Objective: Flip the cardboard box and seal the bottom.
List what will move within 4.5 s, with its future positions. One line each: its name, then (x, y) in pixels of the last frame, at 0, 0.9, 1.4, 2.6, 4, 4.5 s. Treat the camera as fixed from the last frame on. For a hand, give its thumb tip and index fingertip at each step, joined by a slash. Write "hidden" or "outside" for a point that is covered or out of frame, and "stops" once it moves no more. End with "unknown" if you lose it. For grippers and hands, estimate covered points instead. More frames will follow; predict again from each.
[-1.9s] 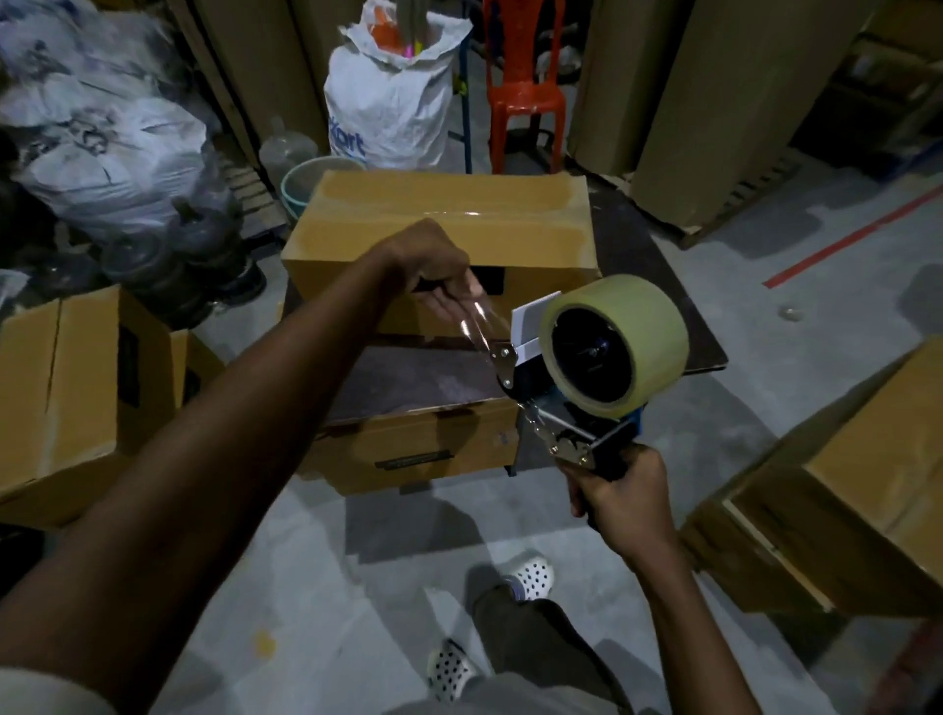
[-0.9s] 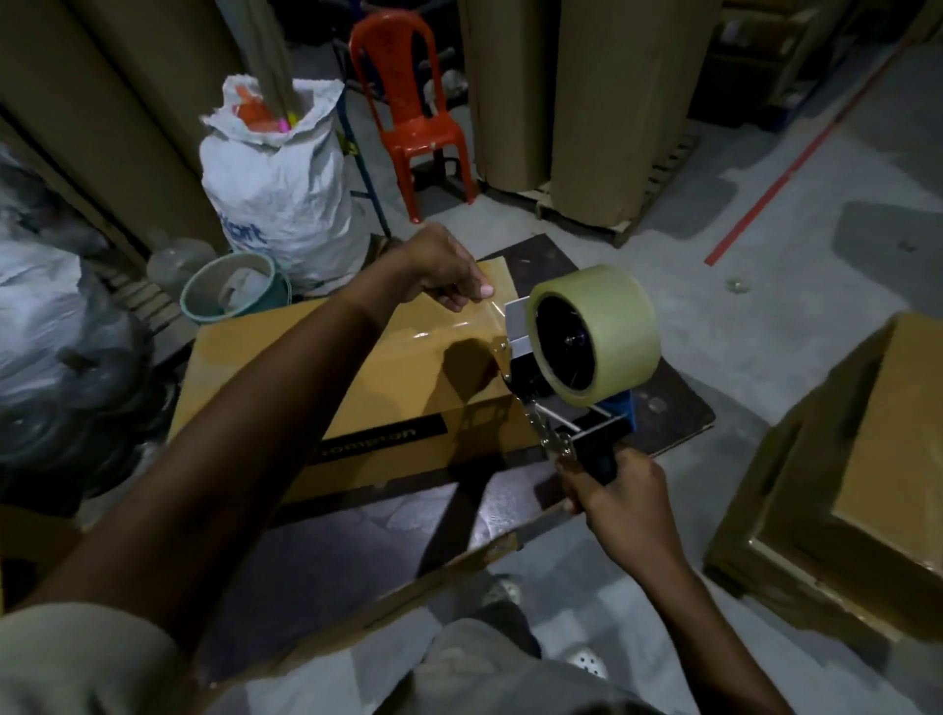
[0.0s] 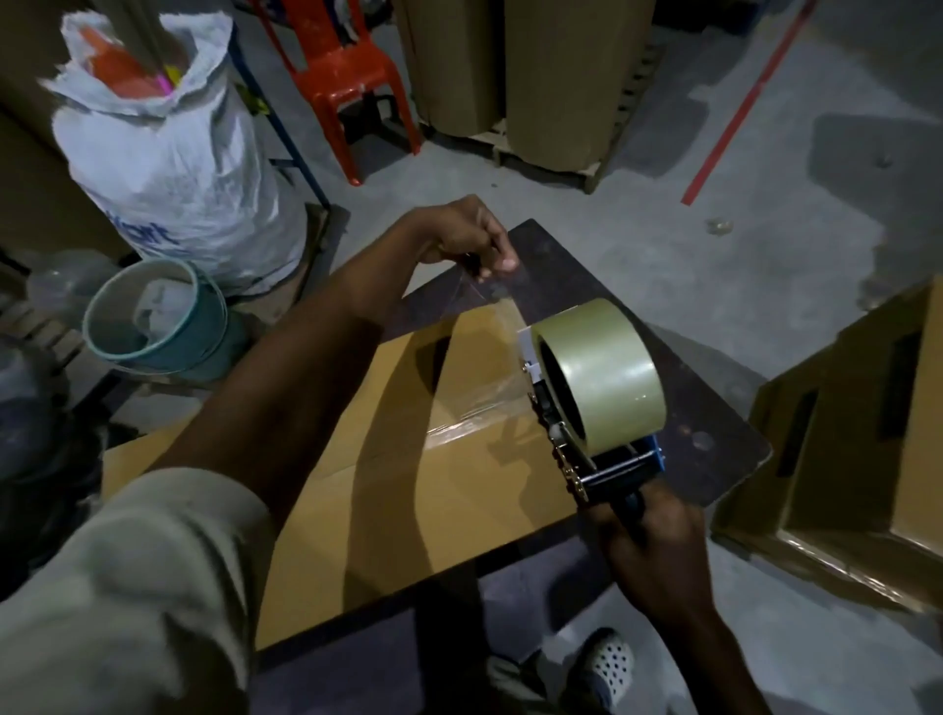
blue tape dispenser with clear tape roll: (592, 413) (586, 381) (585, 380) (630, 483) (634, 483) (675, 585)
left hand: (497, 267)/(502, 265) (493, 274)/(496, 273) (526, 302)/(519, 312) (526, 311)/(498, 278) (580, 369)/(559, 352) (569, 379)/(558, 352)
right hand: (599, 510)/(617, 526) (575, 469)/(593, 485) (571, 460)/(585, 486) (613, 569)/(623, 603) (623, 563)/(639, 595) (664, 669)/(693, 714)

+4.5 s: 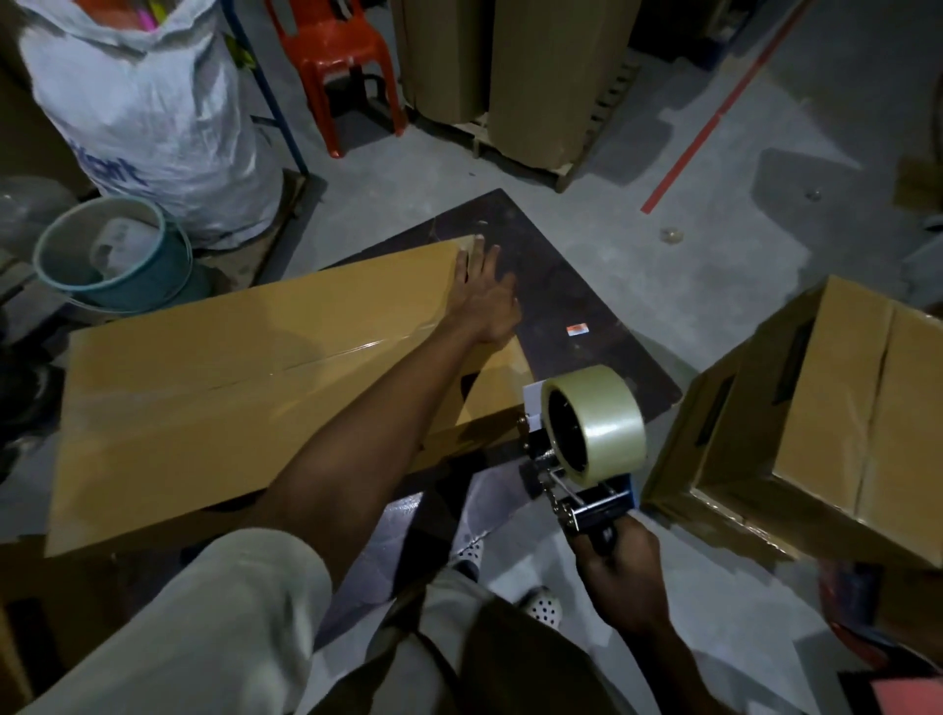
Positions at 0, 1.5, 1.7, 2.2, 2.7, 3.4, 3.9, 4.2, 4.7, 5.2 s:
blue tape dispenser with clear tape roll: (584, 457) (594, 470) (606, 513) (610, 391) (583, 388) (589, 395) stops
left hand: (517, 305)/(510, 286) (542, 366)/(545, 365) (553, 354)/(546, 355) (547, 399)/(532, 380) (564, 430)/(547, 343) (518, 416)/(489, 332) (494, 373)/(489, 328) (500, 287)/(479, 257) (489, 232)/(473, 226) (516, 308)/(513, 280)
right hand: (570, 533)/(586, 555) (583, 557)/(586, 576) (605, 586)/(602, 598) (593, 454)/(625, 453) (577, 422)/(596, 405) (524, 352)/(519, 344) (562, 335)/(543, 325) (512, 340)/(522, 334) (513, 338)/(521, 334) (531, 338)/(537, 335)

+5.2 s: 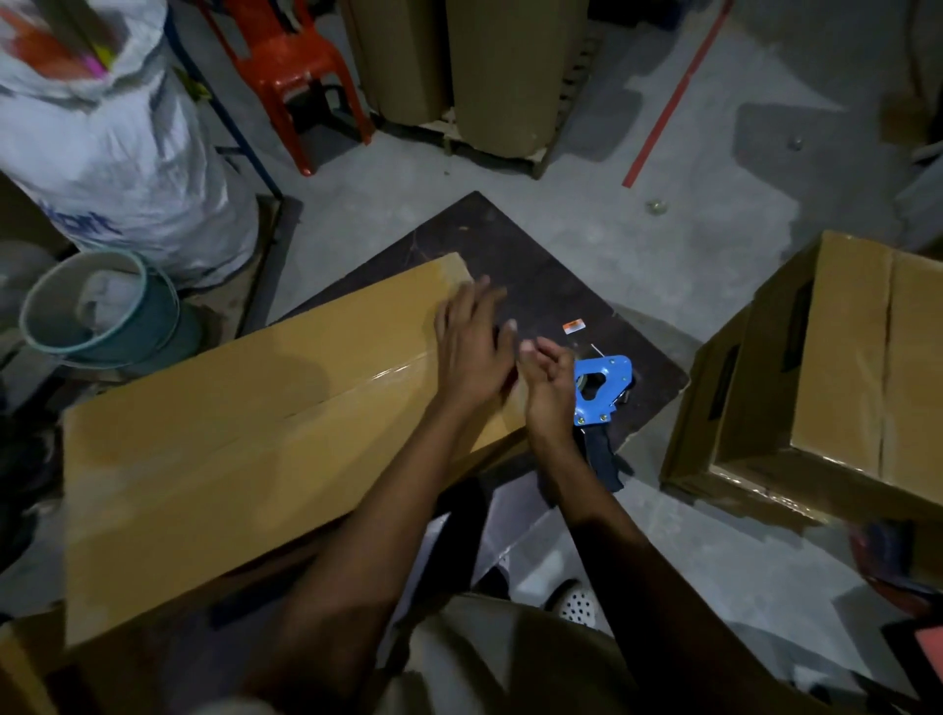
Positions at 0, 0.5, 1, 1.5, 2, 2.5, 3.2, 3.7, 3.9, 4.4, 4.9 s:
blue tape dispenser with clear tape roll: (597, 395) (587, 382) (588, 382) (686, 363) (732, 400) (608, 413) (333, 482) (188, 527) (231, 527) (284, 542) (289, 536)
long Crompton cardboard box: (280, 435) (280, 435) (280, 435) (280, 435) (280, 435) (280, 435) (280, 435) (280, 435) (325, 443) (403, 416) (427, 392)
left hand: (508, 321)/(501, 292) (544, 398)/(540, 377) (561, 492)/(582, 490) (625, 432)/(638, 444) (649, 398)/(680, 436) (543, 480)/(570, 488) (178, 567)/(256, 596) (77, 626)/(74, 621) (121, 619)/(150, 576) (176, 605)/(168, 623) (160, 593)/(156, 611)
right hand: (527, 349)/(534, 344) (585, 400)/(590, 394) (584, 452)/(614, 441) (666, 412)/(657, 429) (690, 454)/(692, 477) (605, 508)/(608, 527) (340, 605)/(346, 604) (175, 663)/(186, 659) (206, 661)/(233, 652) (275, 686)/(295, 673) (303, 660)/(323, 673)

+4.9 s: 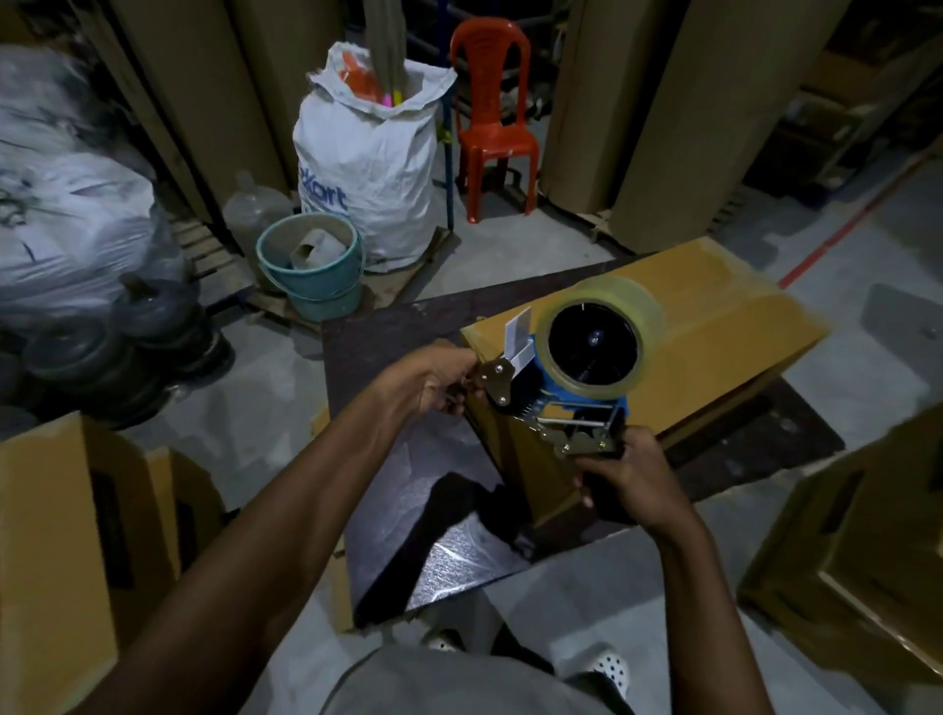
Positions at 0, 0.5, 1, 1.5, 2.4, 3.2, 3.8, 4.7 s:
blue tape dispenser with clear tape roll: (567, 380) (590, 395) (600, 418) (572, 425) (578, 431) (581, 434) (574, 430) (629, 522)
left hand: (472, 380)/(481, 382) (468, 360)/(471, 369) (474, 298)/(449, 300) (471, 313)/(456, 311) (476, 292)/(477, 299) (446, 351)/(437, 351) (491, 332)/(487, 322) (515, 362)/(489, 338)
right hand: (572, 459)/(585, 475) (604, 474)/(620, 494) (620, 505)/(641, 525) (583, 501)/(610, 526) (593, 514)/(619, 520) (587, 522)/(615, 521) (578, 520)/(606, 534) (639, 621)/(660, 628)

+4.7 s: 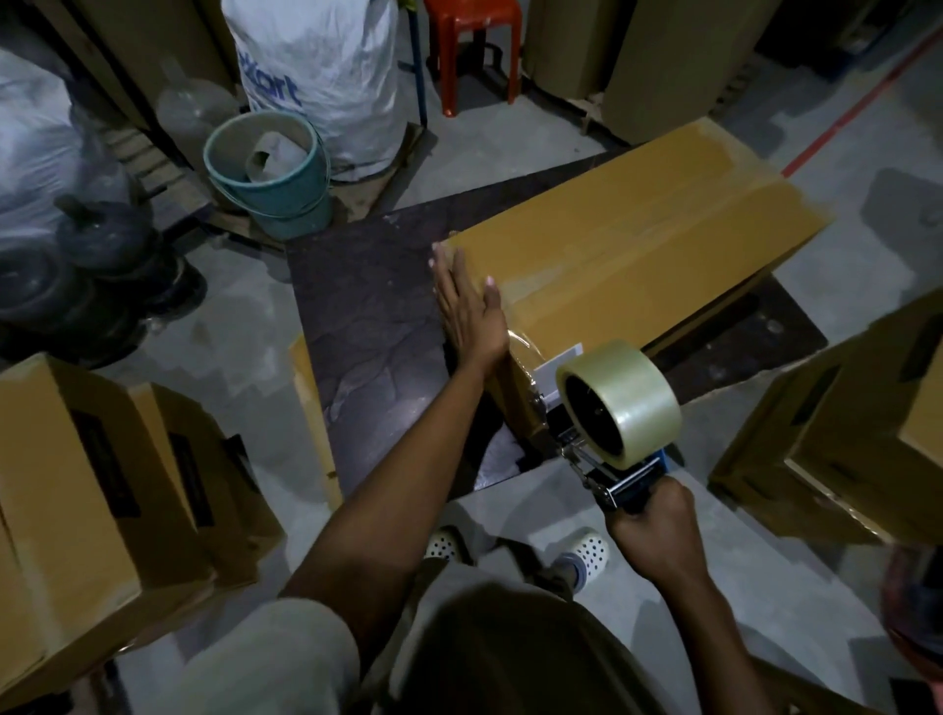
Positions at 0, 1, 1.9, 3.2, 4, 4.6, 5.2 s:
blue tape dispenser with clear tape roll: (607, 431) (595, 402) (599, 403) (638, 447) (522, 487) (464, 465) (465, 459)
left hand: (490, 274)/(462, 249) (521, 302)/(505, 275) (522, 303)/(502, 271) (523, 305)/(497, 271) (498, 320)/(474, 286) (500, 374)/(495, 344) (541, 379)/(544, 362)
right hand: (613, 517)/(632, 524) (602, 486)/(622, 501) (589, 474)/(612, 496) (624, 517)/(652, 541) (568, 541)/(574, 520) (504, 478)/(505, 436) (605, 407)/(595, 387)

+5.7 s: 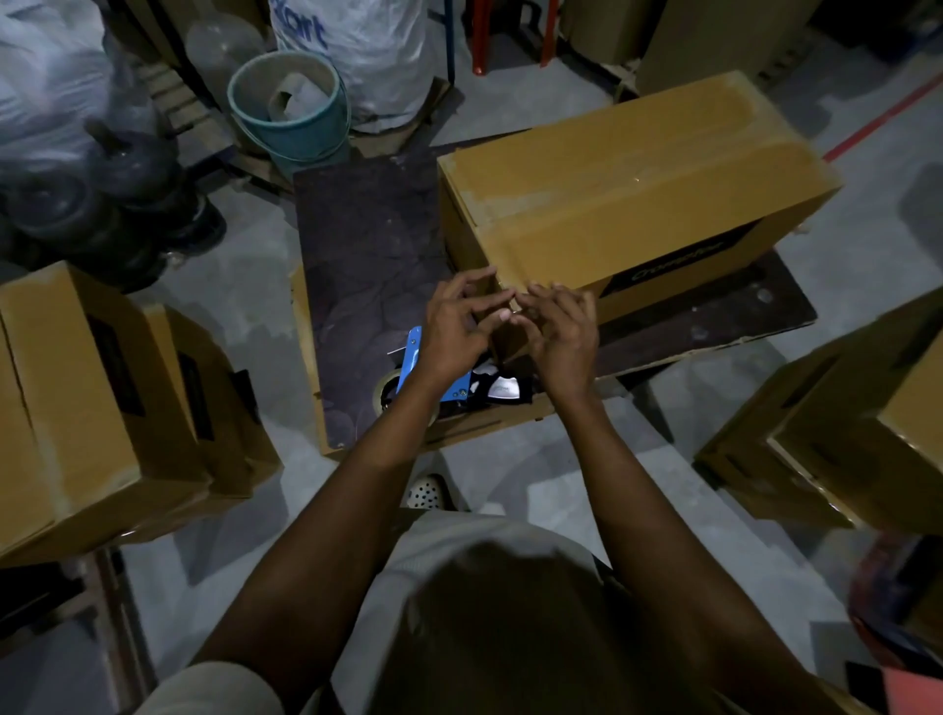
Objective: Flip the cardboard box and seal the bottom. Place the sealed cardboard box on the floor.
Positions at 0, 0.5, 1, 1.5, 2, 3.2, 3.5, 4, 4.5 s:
long Crompton cardboard box: (631, 202) (631, 202) (631, 202) (631, 202) (609, 205) (738, 243) (899, 303) outside outside
left hand: (509, 311)/(510, 288) (508, 304)/(504, 297) (468, 317)/(501, 293) (458, 278)/(486, 264) (459, 180)/(433, 141) (657, 232)/(639, 204) (841, 249)/(826, 211) outside outside
right hand: (521, 320)/(527, 294) (514, 327)/(532, 296) (504, 302)/(530, 307) (503, 300)/(529, 303) (508, 294)/(534, 313) (805, 316)/(839, 360) outside outside outside

